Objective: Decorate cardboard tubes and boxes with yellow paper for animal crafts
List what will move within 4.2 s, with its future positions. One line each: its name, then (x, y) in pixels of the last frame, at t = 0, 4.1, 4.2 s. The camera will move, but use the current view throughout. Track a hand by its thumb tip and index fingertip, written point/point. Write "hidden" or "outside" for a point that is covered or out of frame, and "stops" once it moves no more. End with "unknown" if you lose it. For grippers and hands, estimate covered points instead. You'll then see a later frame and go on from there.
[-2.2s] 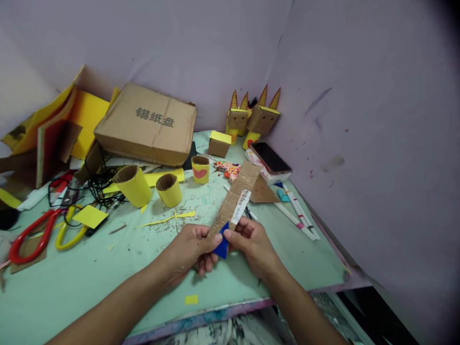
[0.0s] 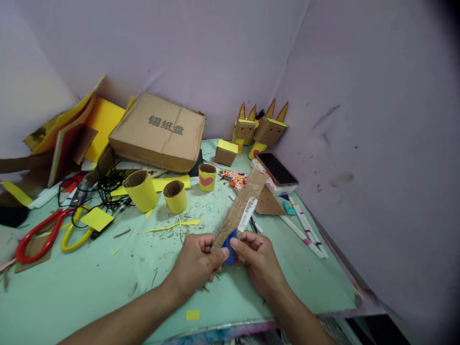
red and yellow scissors: (68, 218) (34, 229) (39, 240)
left hand: (232, 251)/(221, 261) (65, 225)/(57, 215) (71, 229)/(68, 221)

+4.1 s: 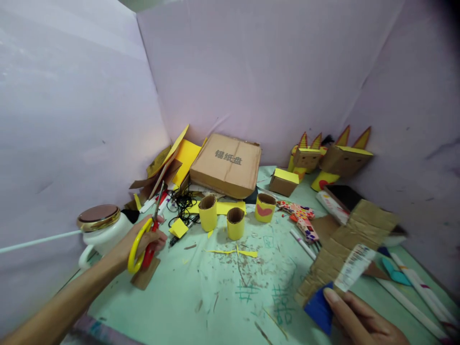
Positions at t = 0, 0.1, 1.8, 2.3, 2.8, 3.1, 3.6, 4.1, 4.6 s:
cardboard strip with barcode label: hidden hidden (176, 141) (175, 137) (296, 208) (328, 251) (309, 249) (304, 251) (302, 255)
blue triangle piece: hidden hidden (177, 150) (182, 156) (287, 257) (318, 299) (298, 296) (294, 295) (292, 294)
red and yellow scissors: (151, 228) (152, 237) hidden hidden (214, 246) (277, 266) (265, 267) (263, 270) (262, 271)

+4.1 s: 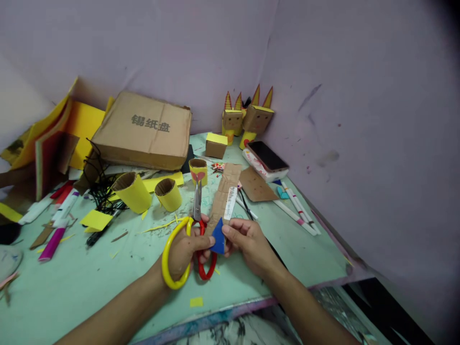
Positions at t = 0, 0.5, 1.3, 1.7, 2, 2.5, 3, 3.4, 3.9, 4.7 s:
cardboard strip with barcode label: (225, 201) (224, 205) (227, 203) (225, 205) (224, 207) (218, 210) (218, 210) (217, 209) (231, 212) (217, 215)
blue triangle piece: (218, 239) (217, 238) (218, 240) (217, 241) (221, 238) (221, 238) (219, 239) (220, 240) (240, 242) (221, 253)
red and yellow scissors: (194, 230) (192, 231) (192, 232) (192, 231) (191, 229) (191, 231) (193, 231) (192, 233) (191, 233) (174, 250)
left hand: (217, 237)/(206, 220) (217, 234)/(205, 221) (218, 232)/(206, 224) (218, 232)/(207, 223) (212, 225)/(208, 224) (217, 232)/(206, 225) (218, 242)/(205, 223) (219, 243)/(205, 224) (210, 244)/(202, 236) (227, 243)/(228, 240)
right hand: (221, 226)/(222, 239) (220, 228)/(222, 239) (219, 232)/(219, 237) (219, 241)/(218, 237) (221, 238)/(221, 237) (221, 235)/(224, 228) (225, 242)/(227, 239) (222, 246)/(231, 246) (244, 246)/(247, 247) (223, 257)/(230, 262)

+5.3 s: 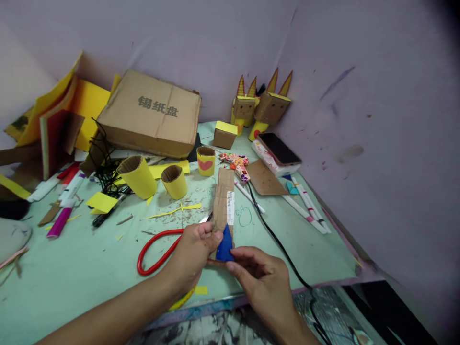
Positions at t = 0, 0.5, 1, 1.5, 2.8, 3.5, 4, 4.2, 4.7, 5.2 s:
cardboard strip with barcode label: (224, 211) (224, 210) (227, 206) (227, 208) (241, 214) (255, 205) (256, 207) (250, 208) (250, 209) (260, 205)
blue triangle piece: (225, 246) (224, 247) (227, 249) (229, 256) (231, 266) (240, 251) (241, 250) (238, 256) (237, 253) (241, 246)
left hand: (232, 234)/(230, 237) (236, 239)/(230, 237) (238, 242)/(234, 235) (236, 248)/(233, 244) (242, 252)/(239, 238) (226, 263)/(238, 267) (226, 241)/(218, 247) (235, 255)/(225, 259) (233, 252)/(221, 258) (172, 269)/(187, 239)
right hand: (228, 261)/(227, 255) (226, 262)/(225, 260) (241, 254)/(237, 244) (228, 264)/(235, 254) (231, 245)/(230, 250) (241, 234)/(237, 234) (244, 233)/(239, 234) (238, 235)/(237, 243) (237, 240)/(237, 252) (241, 231)/(242, 244)

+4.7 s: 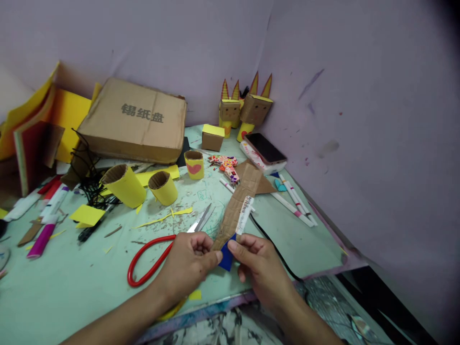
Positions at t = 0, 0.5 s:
cardboard strip with barcode label: (239, 210) (248, 205)
left hand: (224, 254)/(213, 261) (164, 278)/(178, 246)
right hand: (226, 242)/(227, 253) (231, 233)/(232, 245)

